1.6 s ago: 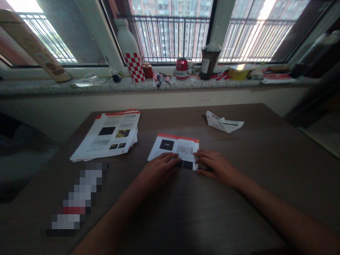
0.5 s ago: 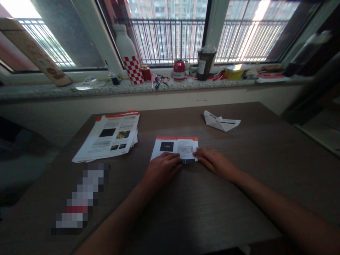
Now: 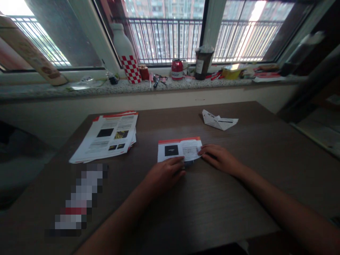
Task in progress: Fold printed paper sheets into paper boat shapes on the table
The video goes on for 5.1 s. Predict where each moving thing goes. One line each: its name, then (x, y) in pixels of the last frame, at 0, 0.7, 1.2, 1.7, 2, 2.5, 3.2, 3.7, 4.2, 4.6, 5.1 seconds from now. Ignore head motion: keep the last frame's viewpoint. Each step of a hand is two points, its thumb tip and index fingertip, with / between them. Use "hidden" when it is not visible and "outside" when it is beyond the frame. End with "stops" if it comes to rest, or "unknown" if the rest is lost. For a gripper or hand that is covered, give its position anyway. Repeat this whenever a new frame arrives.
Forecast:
left hand: (182, 172)/(185, 166) (182, 175)/(188, 167) (166, 151)/(166, 146) (165, 149)/(166, 144) (161, 151)/(165, 146) (175, 174)/(185, 167) (178, 175)/(188, 166) (180, 175)/(189, 167) (181, 179)/(190, 169) (181, 180)/(190, 168) (183, 182)/(192, 169)
right hand: (203, 158)/(198, 156) (194, 152)/(192, 149) (193, 154)/(189, 151) (193, 155)/(189, 152) (193, 154)/(189, 152) (190, 151)/(188, 149) (189, 150)/(189, 147) (188, 150)/(188, 147) (188, 150)/(188, 147) (190, 158)/(184, 150) (195, 165)/(186, 157)

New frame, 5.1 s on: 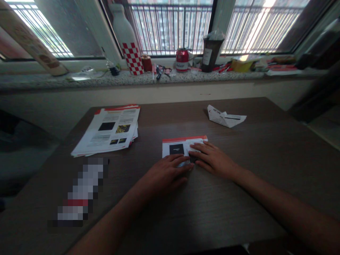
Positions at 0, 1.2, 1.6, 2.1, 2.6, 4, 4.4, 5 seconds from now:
left hand: (185, 179)/(195, 167) (185, 184)/(194, 168) (185, 186)/(195, 171) (185, 185)/(195, 171) (186, 185)/(196, 172) (192, 178)/(195, 163) (192, 183)/(196, 169) (191, 184)/(196, 170)
right hand: (197, 163)/(188, 153) (194, 160)/(188, 154) (195, 160)/(189, 154) (195, 160)/(189, 154) (195, 160)/(188, 155) (199, 160)/(199, 159) (197, 163)/(200, 163) (199, 156)/(202, 157)

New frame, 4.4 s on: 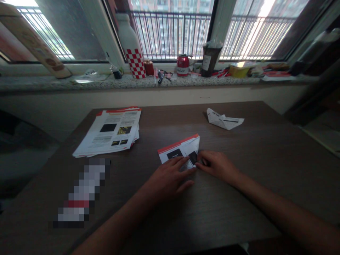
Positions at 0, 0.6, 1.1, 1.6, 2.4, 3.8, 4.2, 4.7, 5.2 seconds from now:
right hand: (198, 164)/(200, 164) (199, 157)/(202, 159) (203, 136)/(204, 138) (203, 149)/(204, 149) (200, 148)/(202, 149) (203, 174)/(192, 157) (203, 164)/(193, 150) (203, 153)/(197, 138) (203, 153)/(197, 138)

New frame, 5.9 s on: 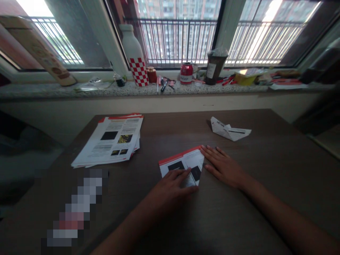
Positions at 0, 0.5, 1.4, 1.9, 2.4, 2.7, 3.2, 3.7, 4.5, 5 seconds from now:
left hand: (187, 198)/(197, 189) (185, 195)/(198, 190) (184, 196)/(194, 185) (184, 192)/(192, 185) (175, 187)/(181, 186) (178, 179)/(183, 171) (181, 168)/(184, 160) (180, 167)/(185, 160) (188, 185)/(193, 171) (193, 185)/(193, 171)

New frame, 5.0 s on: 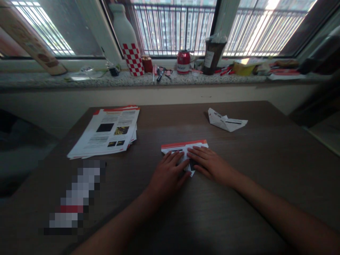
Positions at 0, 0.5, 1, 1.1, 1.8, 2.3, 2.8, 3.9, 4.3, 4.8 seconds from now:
left hand: (189, 173)/(190, 161) (189, 173)/(189, 157) (190, 173)/(189, 156) (190, 173)/(189, 156) (189, 172)/(188, 156) (189, 172)/(187, 156) (189, 172)/(188, 156) (185, 183)/(195, 171) (185, 184)/(195, 175) (185, 186)/(196, 176)

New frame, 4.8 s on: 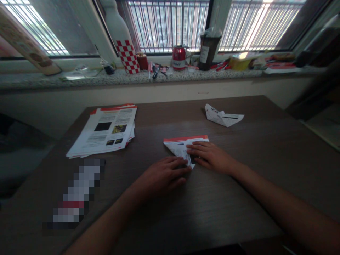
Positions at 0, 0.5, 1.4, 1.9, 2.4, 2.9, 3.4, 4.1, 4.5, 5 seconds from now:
left hand: (184, 181)/(194, 171) (185, 184)/(196, 173) (184, 180)/(194, 168) (182, 176)/(189, 165) (178, 172)/(186, 161) (175, 170)/(183, 161) (173, 168)/(180, 155) (173, 164)/(178, 152) stops
right hand: (196, 160)/(186, 153) (196, 160)/(186, 153) (196, 160)/(187, 152) (192, 167)/(187, 152) stops

